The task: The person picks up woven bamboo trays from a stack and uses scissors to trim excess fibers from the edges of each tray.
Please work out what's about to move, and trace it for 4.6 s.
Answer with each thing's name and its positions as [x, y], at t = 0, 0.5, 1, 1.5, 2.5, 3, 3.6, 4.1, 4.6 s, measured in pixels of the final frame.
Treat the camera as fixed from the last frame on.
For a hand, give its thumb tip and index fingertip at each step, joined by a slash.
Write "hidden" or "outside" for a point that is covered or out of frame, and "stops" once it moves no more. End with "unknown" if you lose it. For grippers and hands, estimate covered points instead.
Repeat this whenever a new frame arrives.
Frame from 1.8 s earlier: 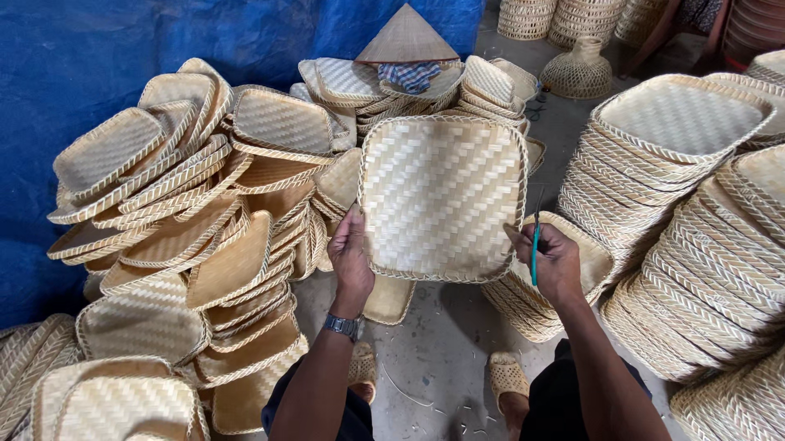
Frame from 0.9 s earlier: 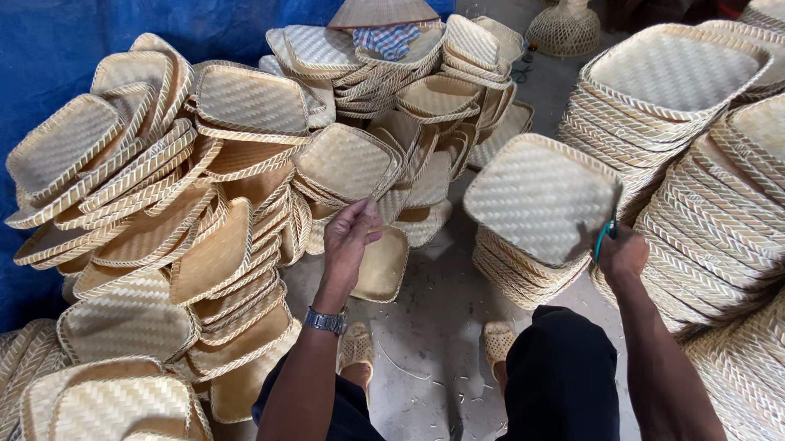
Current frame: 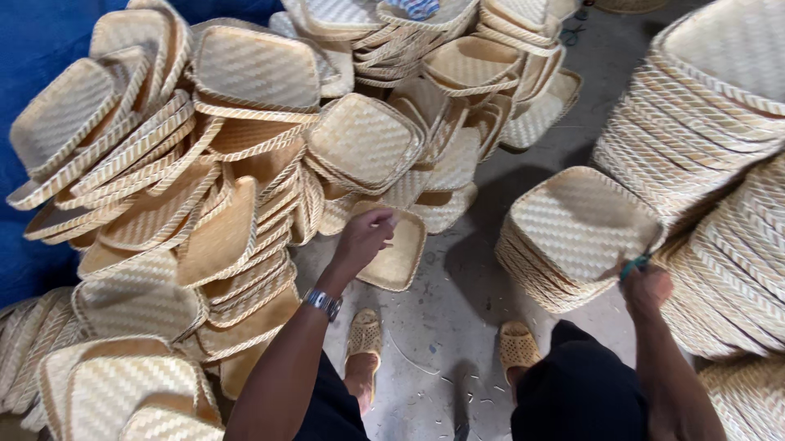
teal-handled scissors: [639, 261] [638, 330] [594, 335] [555, 340] [596, 222] [564, 206] [510, 224] [494, 200] [519, 143]
square woven bamboo tray: [390, 249] [378, 242] [371, 252] [380, 268] [457, 167] [446, 209] [326, 134] [337, 119] [363, 175]
left hand: [391, 223]/[391, 220] [353, 250]/[336, 241] [361, 265]/[332, 252] [403, 317]/[397, 300] [481, 288]/[483, 280] [331, 225]/[308, 188] [242, 216]/[255, 198] [258, 222]/[268, 200] [196, 225]/[228, 181]
right hand: [622, 255]/[630, 271] [608, 311]/[624, 325] unknown

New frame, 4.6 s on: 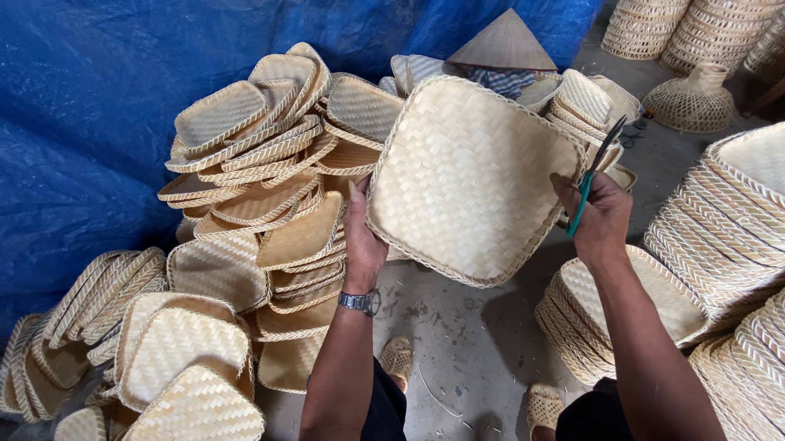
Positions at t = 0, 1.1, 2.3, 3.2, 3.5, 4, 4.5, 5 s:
teal-handled scissors: [590, 176] [486, 278] [552, 224] [595, 200] [586, 204] [578, 221] [563, 215] [469, 257]
square woven bamboo tray: [473, 180] [455, 164] [470, 180] [494, 180] [493, 190] [451, 176] [456, 170] [447, 171]
left hand: [352, 192]/[369, 171] [366, 194]/[362, 175] [363, 195]/[370, 177] [375, 193]/[382, 174] [499, 290]/[498, 230] [374, 199]/[377, 183] [362, 195]/[370, 176] [369, 196]/[374, 177]
right hand: [560, 181]/[560, 187] [491, 268]/[510, 276] [546, 216]/[544, 208] [567, 193]/[564, 201] [563, 191]/[562, 215] [558, 212]/[562, 220] [540, 210]/[536, 218] [462, 251]/[478, 251]

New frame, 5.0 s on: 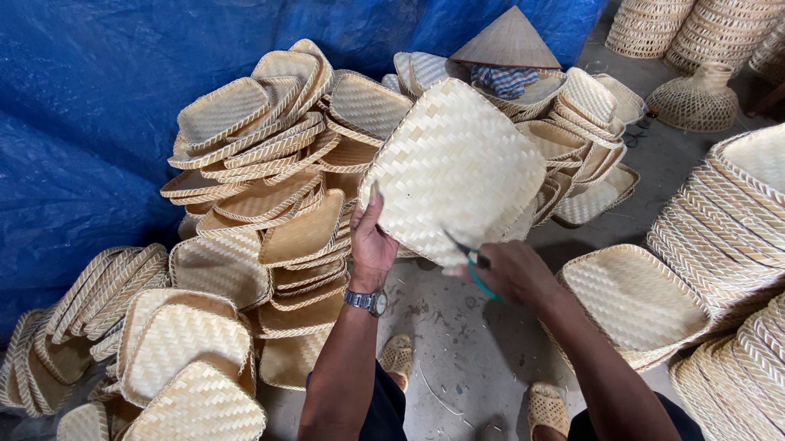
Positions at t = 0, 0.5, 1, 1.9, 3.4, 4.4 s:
teal-handled scissors: [472, 260] [508, 215] [511, 244] [456, 246] [517, 202] [586, 179]
square woven bamboo tray: [451, 173] [451, 173] [448, 184] [470, 190] [474, 217] [461, 178]
left hand: [373, 198]/[377, 179] [366, 196]/[371, 175] [361, 193]/[369, 174] [383, 197]/[401, 182] [389, 202]/[395, 192] [349, 197]/[360, 177]
right hand: [466, 254]/[482, 253] [496, 238]/[519, 229] [515, 249]/[541, 240] [445, 255]/[468, 250] [506, 205]/[538, 209] [556, 180]/[553, 182]

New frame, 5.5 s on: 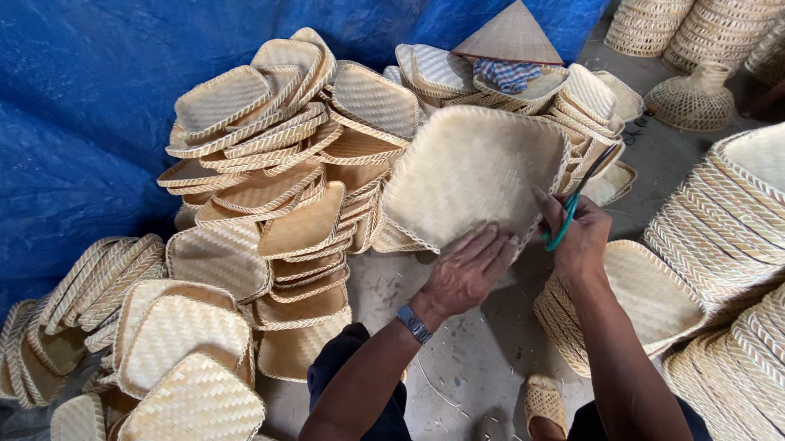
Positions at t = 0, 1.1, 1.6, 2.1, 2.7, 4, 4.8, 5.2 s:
teal-handled scissors: [573, 200] [608, 227] [611, 227] [625, 239] [680, 320] [635, 293] hidden hidden
square woven bamboo tray: [476, 181] [508, 176] [511, 171] [529, 199] [630, 277] stops
square woven bamboo tray: [195, 403] [195, 403] [195, 403] [195, 403] [195, 403] [195, 403] [195, 403] [177, 420]
left hand: [502, 269]/[514, 242] [409, 204]/[417, 192] [411, 204]/[418, 188] [424, 207]/[437, 196] [429, 209]/[436, 203] [332, 199]/[336, 189] outside outside
right hand: [547, 193]/[545, 204] [582, 219]/[572, 225] [589, 217]/[584, 230] [602, 233]/[605, 247] [662, 321]/[657, 332] [617, 300]/[630, 306] [472, 335]/[481, 323] [481, 331]/[492, 321]

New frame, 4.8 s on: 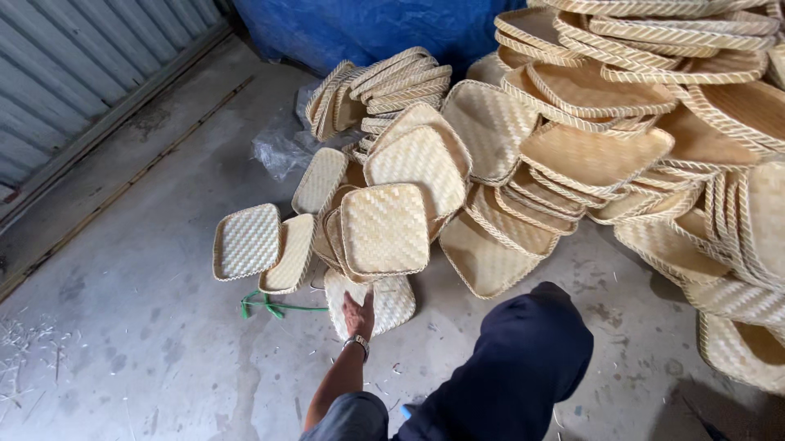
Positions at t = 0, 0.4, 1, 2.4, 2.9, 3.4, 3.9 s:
square woven bamboo tray: [385, 229] [384, 228] [484, 165] outside outside outside outside
left hand: [368, 282]/[339, 282] [382, 252]/[380, 259] [447, 221]/[430, 207] outside outside outside outside
right hand: [670, 420]/[695, 424] [688, 431]/[715, 438] [748, 433]/outside outside outside outside outside

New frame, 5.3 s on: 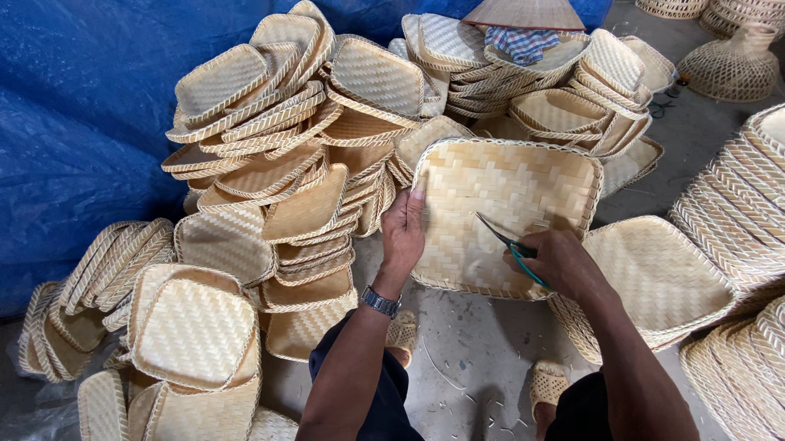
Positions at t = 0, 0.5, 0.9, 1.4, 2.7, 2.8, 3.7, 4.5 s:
teal-handled scissors: [513, 247] [494, 274] [504, 259] [508, 252] [587, 226] [590, 225] [595, 224] [610, 229]
square woven bamboo tray: [504, 218] [501, 225] [501, 231] [500, 232] [471, 192] [479, 196] [485, 187] [463, 171]
left hand: [419, 193]/[429, 201] [421, 191]/[428, 201] [428, 193]/[432, 198] [421, 194]/[426, 206] [394, 184]/[386, 182] [429, 208]/[398, 177] [392, 196]/[398, 182] [388, 190]/[393, 179]
right hand: [510, 259]/[516, 256] [502, 277]/[514, 278] [514, 268]/[528, 267] [515, 264]/[530, 269] [561, 227]/[556, 228] [566, 221]/[561, 229] [566, 226]/[562, 223] [587, 220]/[581, 230]

